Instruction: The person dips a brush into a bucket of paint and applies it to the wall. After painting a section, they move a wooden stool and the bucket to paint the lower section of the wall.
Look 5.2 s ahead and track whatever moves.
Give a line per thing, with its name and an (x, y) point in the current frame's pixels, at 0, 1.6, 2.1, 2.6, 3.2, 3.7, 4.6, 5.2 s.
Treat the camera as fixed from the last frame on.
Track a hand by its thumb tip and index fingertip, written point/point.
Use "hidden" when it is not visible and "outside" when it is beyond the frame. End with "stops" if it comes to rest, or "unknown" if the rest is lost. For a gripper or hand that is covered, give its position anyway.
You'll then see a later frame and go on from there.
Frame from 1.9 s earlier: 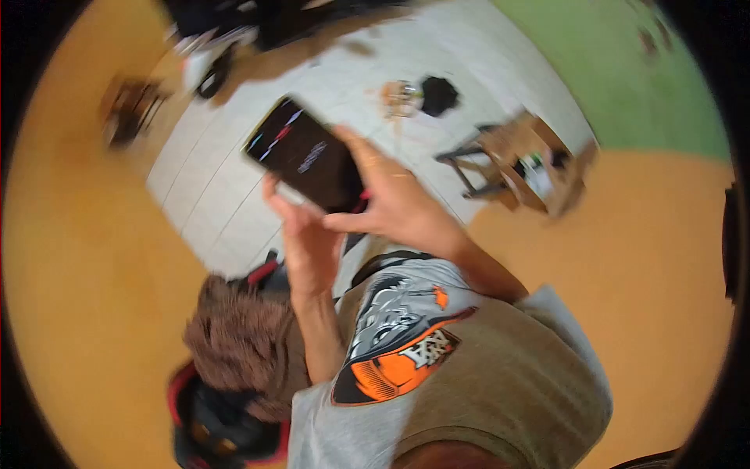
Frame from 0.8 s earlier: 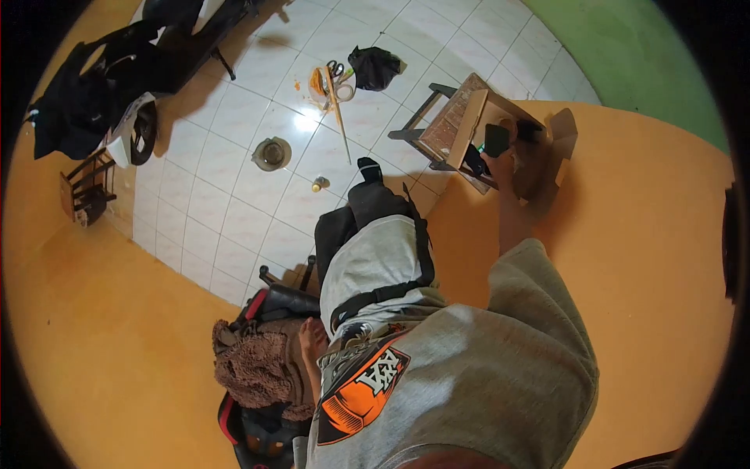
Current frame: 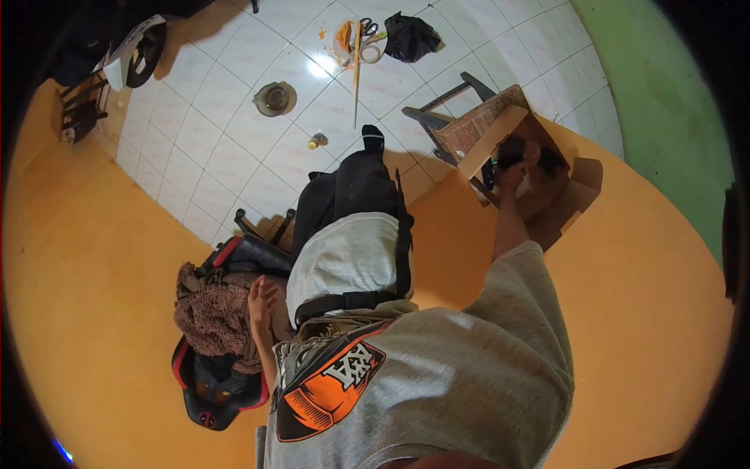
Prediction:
wooden-handled paintbrush: hidden hidden hidden hidden hidden hidden (58, 141) (74, 132)
left hand: (263, 282)/(267, 277) (86, 344)/(85, 341) unknown
right hand: (496, 167)/(529, 160) (179, 205)/(184, 199) (143, 165)/(148, 160) (85, 165)/(89, 161) (69, 169)/(73, 166) (37, 141)/(40, 138) (57, 141)/(58, 140) (73, 133)/(74, 131)

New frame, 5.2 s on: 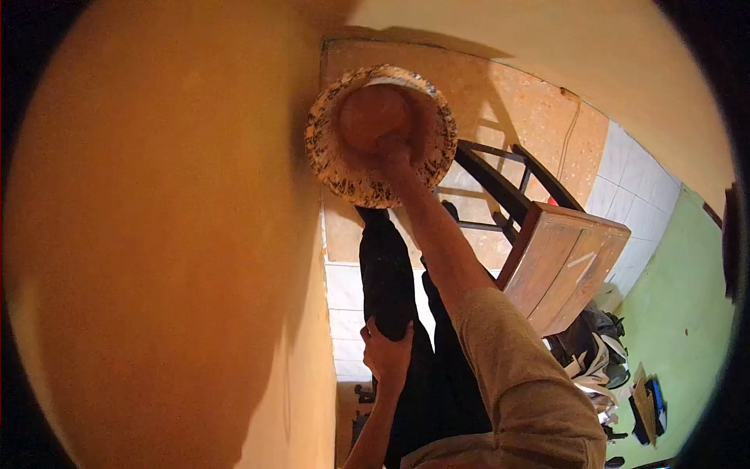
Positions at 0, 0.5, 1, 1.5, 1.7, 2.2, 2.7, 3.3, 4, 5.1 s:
wooden-handled paintbrush: (375, 158) (388, 156) (388, 171) (396, 170) (395, 182) (407, 175) (434, 232) (478, 368) outside (463, 275)
left hand: (411, 327)/(372, 319) (420, 330)/(379, 324) (426, 338)/(388, 331) (423, 341)/(388, 333) (422, 342)/(387, 334) (422, 344)/(386, 336) (410, 358)/(377, 342) unknown
right hand: (368, 150)/(371, 144) (374, 150)/(378, 143) (381, 170)/(385, 162) (395, 176)/(400, 167) (402, 180)/(407, 169) (410, 194)/(414, 183) (465, 228)/(464, 211) unknown

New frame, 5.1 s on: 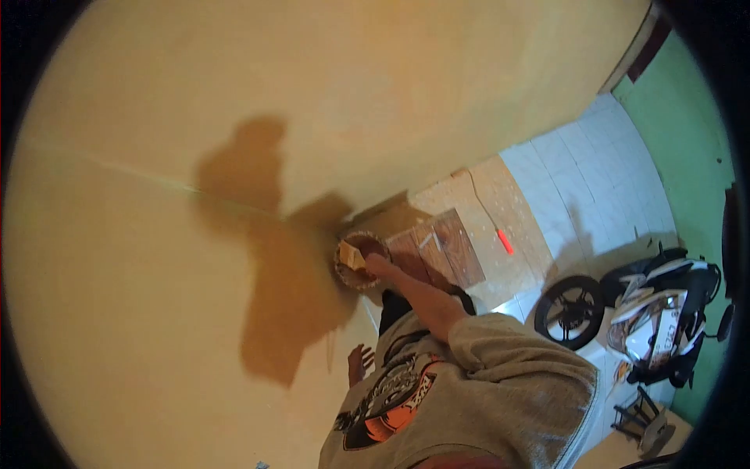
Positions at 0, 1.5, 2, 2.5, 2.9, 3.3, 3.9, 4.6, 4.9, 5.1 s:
wooden-handled paintbrush: (353, 258) (439, 199) (498, 141) (493, 64) (484, 106) (497, 54) (484, 81) (440, 116) (414, 39) (430, 76)
left hand: (362, 344)/(365, 343) (386, 356)/(388, 353) (405, 362)/(408, 361) (453, 326)/(450, 330) (462, 339)/(458, 344) (467, 333)/(466, 336) (459, 328)/(458, 330) (427, 309)/(428, 310) (421, 326)/(424, 327) (416, 332)/(422, 332)
right hand: (368, 272)/(372, 271) (455, 219)/(456, 216) (510, 163)/(512, 161) (505, 85)/(506, 86) (493, 117)/(496, 117) (507, 75)/(508, 76) (495, 97)/(498, 99) (451, 122)/(457, 124) (433, 64)/(438, 65) (443, 95)/(450, 95)

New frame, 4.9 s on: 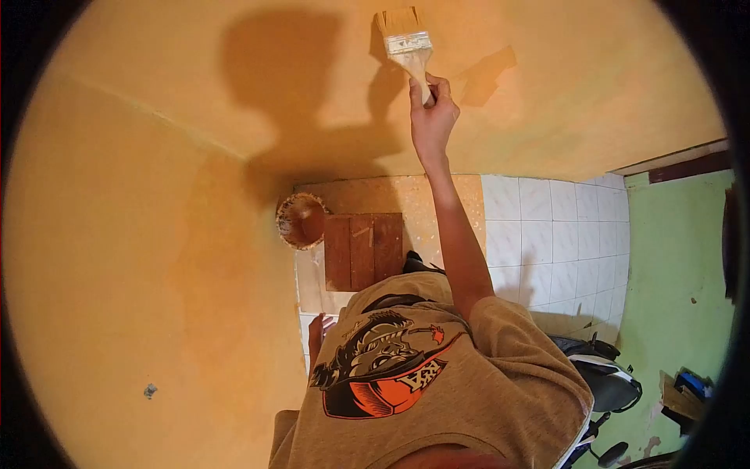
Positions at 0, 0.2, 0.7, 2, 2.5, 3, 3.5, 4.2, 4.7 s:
wooden-handled paintbrush: (409, 47) (417, 90) (490, 32) (443, 98) (439, 95) (425, 43) (423, 69) (489, 83) (479, 127)
left hand: (321, 314)/(326, 314) (317, 315)/(324, 316) (306, 306)/(309, 305) (315, 301)/(319, 300) (318, 292)/(319, 294) (320, 295)/(321, 296) (320, 305)/(323, 307) (321, 309)/(327, 311) (326, 288)/(327, 287)
right hand: (415, 85)/(423, 86) (421, 116)/(430, 118) (487, 71)/(493, 76) (452, 116)/(459, 113) (442, 115)/(449, 114) (431, 82)/(438, 80) (426, 99)/(433, 98) (492, 107)/(497, 109) (484, 136)/(487, 140)

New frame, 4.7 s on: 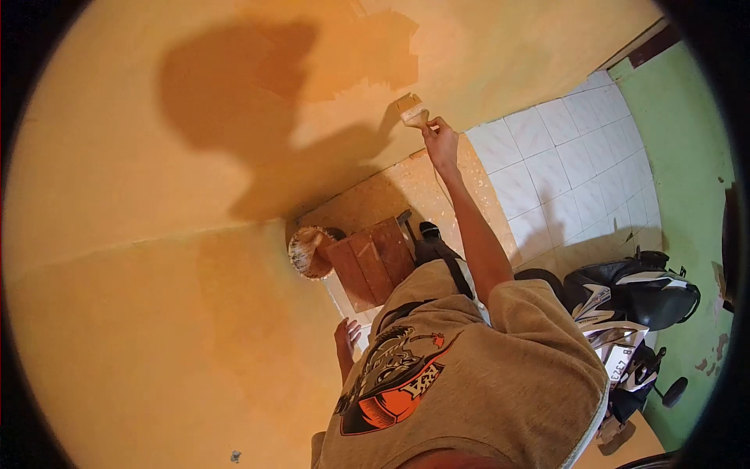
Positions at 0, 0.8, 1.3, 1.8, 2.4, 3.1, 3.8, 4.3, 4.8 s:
wooden-handled paintbrush: (414, 114) (439, 91) (437, 100) (451, 39) (431, 67) (373, 105) (379, 123) (374, 106) (362, 121)
left hand: (345, 321)/(348, 318) (345, 315)/(348, 314) (352, 316)/(357, 315) (358, 320)/(361, 320) (350, 318)/(354, 316) (357, 330)/(361, 328) (353, 327)/(357, 325) (356, 327)/(361, 325) (348, 314)/(351, 312)
right hand: (423, 121)/(430, 124) (451, 104)/(456, 111) (446, 113)/(450, 117) (460, 75)/(465, 81) (443, 100)/(450, 103) (389, 126)/(397, 117) (390, 139)/(396, 141) (393, 124)/(399, 121) (381, 141)/(385, 137)

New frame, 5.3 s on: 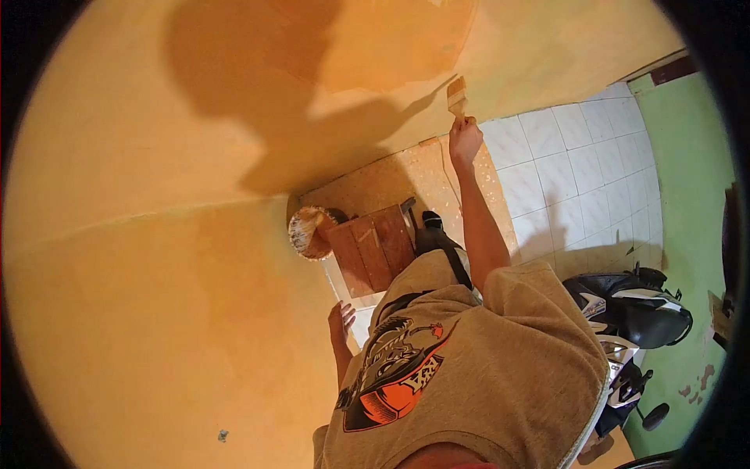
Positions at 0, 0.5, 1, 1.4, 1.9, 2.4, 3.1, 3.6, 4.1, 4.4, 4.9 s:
wooden-handled paintbrush: (457, 100) (425, 98) (398, 125) (466, 99) (324, 90) (345, 109) (332, 115) (329, 126) (231, 106) (311, 141) (234, 128)
left hand: (339, 303)/(342, 300) (334, 305)/(338, 302) (343, 309)/(347, 307) (339, 307)/(343, 305) (351, 314)/(355, 312) (356, 321)/(361, 318) (352, 319)/(356, 315) (348, 318)/(352, 314) (345, 316)/(350, 313) (337, 317)/(342, 313) (332, 331)/(337, 326)
right hand: (452, 118)/(455, 119) (437, 119)/(439, 120) (418, 137)/(420, 134) (464, 118)/(467, 120) (349, 122)/(352, 125) (362, 131)/(366, 136) (350, 133)/(355, 140) (339, 146)/(345, 158) (261, 142)/(272, 158) (320, 156)/(330, 170) (260, 161)/(271, 164)

